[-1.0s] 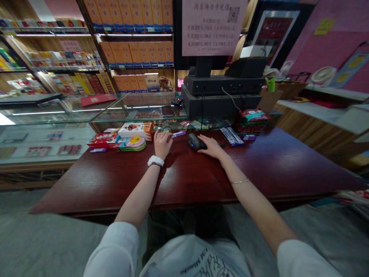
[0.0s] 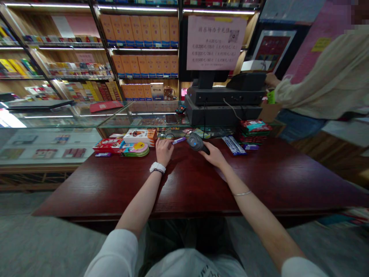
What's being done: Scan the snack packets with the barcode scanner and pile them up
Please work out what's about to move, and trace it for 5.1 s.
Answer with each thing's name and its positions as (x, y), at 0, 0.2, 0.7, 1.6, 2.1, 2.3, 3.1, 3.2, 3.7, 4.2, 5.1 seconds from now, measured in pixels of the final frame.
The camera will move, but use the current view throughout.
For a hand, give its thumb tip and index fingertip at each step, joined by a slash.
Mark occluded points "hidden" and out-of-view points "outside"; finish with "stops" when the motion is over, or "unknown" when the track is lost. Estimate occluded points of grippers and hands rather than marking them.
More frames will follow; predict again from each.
black handheld barcode scanner: (199, 145) (196, 145) (193, 148) (198, 150) (206, 151) (206, 151) (210, 151) stops
purple candy stick pack: (179, 141) (177, 141) (176, 140) (178, 141) (179, 142) (180, 142) (187, 144) (186, 144) (185, 142) (162, 139) (101, 163)
left hand: (171, 145)/(174, 143) (171, 145)/(173, 143) (169, 144)/(171, 143) (170, 145)/(173, 144) (171, 145)/(175, 145) (172, 146)/(175, 145) (179, 146)/(182, 146) (178, 146)/(181, 145) (177, 148)/(180, 144) (157, 153)/(161, 144) (96, 172)/(101, 166)
right hand: (200, 151)/(198, 142) (197, 152)/(195, 144) (195, 154)/(193, 146) (202, 155)/(196, 142) (212, 154)/(203, 142) (213, 155)/(203, 142) (198, 151)/(192, 145) (197, 151)/(191, 145) (193, 154)/(188, 145) (169, 161)/(163, 147) (103, 178)/(105, 166)

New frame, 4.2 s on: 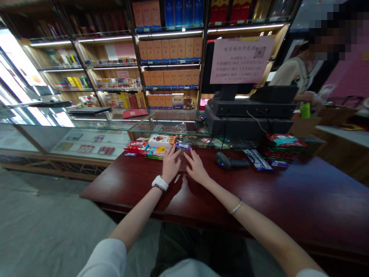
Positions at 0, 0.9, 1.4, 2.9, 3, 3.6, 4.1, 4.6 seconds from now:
purple candy stick pack: (183, 145) (130, 161) (128, 159) stops
left hand: (178, 158)/(182, 150) (125, 168)/(129, 163) (123, 165)/(125, 160) (130, 171)/(127, 164) (134, 170)/(131, 163) (186, 163)/(184, 151) (229, 168)/(230, 157) (262, 177)/(264, 167)
right hand: (189, 167)/(183, 153) (130, 174)/(132, 164) (126, 169)/(130, 161) (138, 174)/(141, 164) (142, 174)/(146, 162) (194, 165)/(195, 151) (238, 165)/(241, 155) (273, 173)/(275, 165)

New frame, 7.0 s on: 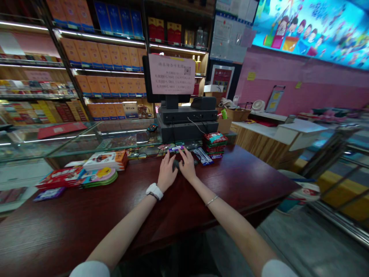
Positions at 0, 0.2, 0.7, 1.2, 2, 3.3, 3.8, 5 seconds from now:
black handheld barcode scanner: (176, 164) (176, 164) (176, 164) (176, 164) (176, 164) (180, 167) (176, 166) (165, 172)
purple candy stick pack: (176, 148) (163, 151) (152, 157) (152, 160) (154, 163) (147, 161) stops
left hand: (175, 167)/(176, 156) (161, 170)/(163, 158) (148, 163)/(144, 154) (148, 165)/(147, 161) (151, 167)/(151, 163) (143, 165)/(142, 164) stops
right hand: (183, 161)/(179, 148) (171, 164)/(165, 152) (161, 171)/(155, 158) (162, 171)/(155, 160) (161, 164)/(157, 161) (180, 174)/(177, 160) (175, 173)/(173, 161) (165, 181)/(161, 164)

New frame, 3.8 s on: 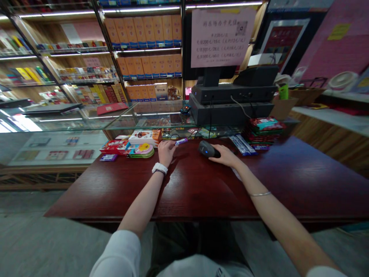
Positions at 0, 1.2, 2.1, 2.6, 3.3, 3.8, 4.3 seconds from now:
black handheld barcode scanner: (210, 151) (201, 155) (206, 150) (207, 151) (212, 152) stops
purple candy stick pack: (181, 142) (181, 142) (182, 143) (183, 143) (185, 143) (181, 145) (153, 148)
left hand: (177, 145)/(176, 144) (176, 145)/(176, 145) (177, 146)/(177, 145) (178, 146)/(178, 145) (180, 147)/(180, 146) (176, 148)/(176, 145) (148, 156)/(152, 152)
right hand: (209, 158)/(208, 145) (201, 164)/(197, 146) (204, 157)/(204, 142) (204, 158)/(205, 141) (190, 154)/(186, 142) (188, 155)/(183, 145) (159, 165)/(154, 152)

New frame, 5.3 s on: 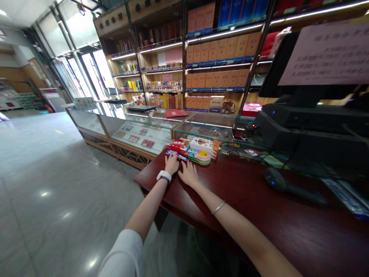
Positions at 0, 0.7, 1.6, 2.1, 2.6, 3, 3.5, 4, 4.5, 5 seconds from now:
left hand: (176, 162)/(181, 158) (174, 158)/(176, 153) (174, 159)/(174, 153) (170, 159)/(173, 153) (174, 159)/(173, 151) (186, 163)/(187, 153) (232, 178)/(234, 164) (292, 202)/(301, 190) outside outside
right hand: (179, 171)/(182, 161) (178, 169)/(180, 160) (176, 166)/(177, 159) (175, 164)/(176, 158) (179, 166)/(180, 156) (195, 165)/(195, 152) (245, 182)/(245, 165) (323, 208)/(325, 190) outside outside

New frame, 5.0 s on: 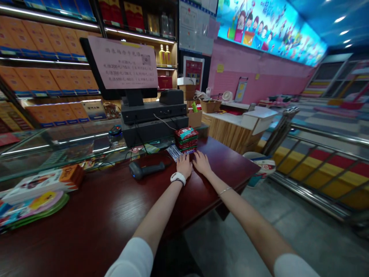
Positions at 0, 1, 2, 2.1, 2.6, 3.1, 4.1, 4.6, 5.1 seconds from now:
purple candy stick pack: (190, 152) (190, 151) (143, 159) (135, 160) (116, 168) (117, 169) (114, 169) stops
left hand: (190, 162)/(189, 154) (187, 162)/(188, 153) (136, 164)/(134, 158) (127, 166)/(126, 159) (106, 175)/(108, 169) (106, 177)/(109, 173) (104, 177)/(106, 177) (104, 177)/(104, 177) (103, 177)/(103, 178)
right hand: (194, 161)/(194, 153) (197, 158)/(194, 149) (150, 160)/(148, 158) (142, 161)/(141, 160) (121, 168)/(120, 166) (124, 170)/(122, 170) (143, 179)/(139, 164) (147, 176)/(142, 167) (147, 175)/(141, 166)

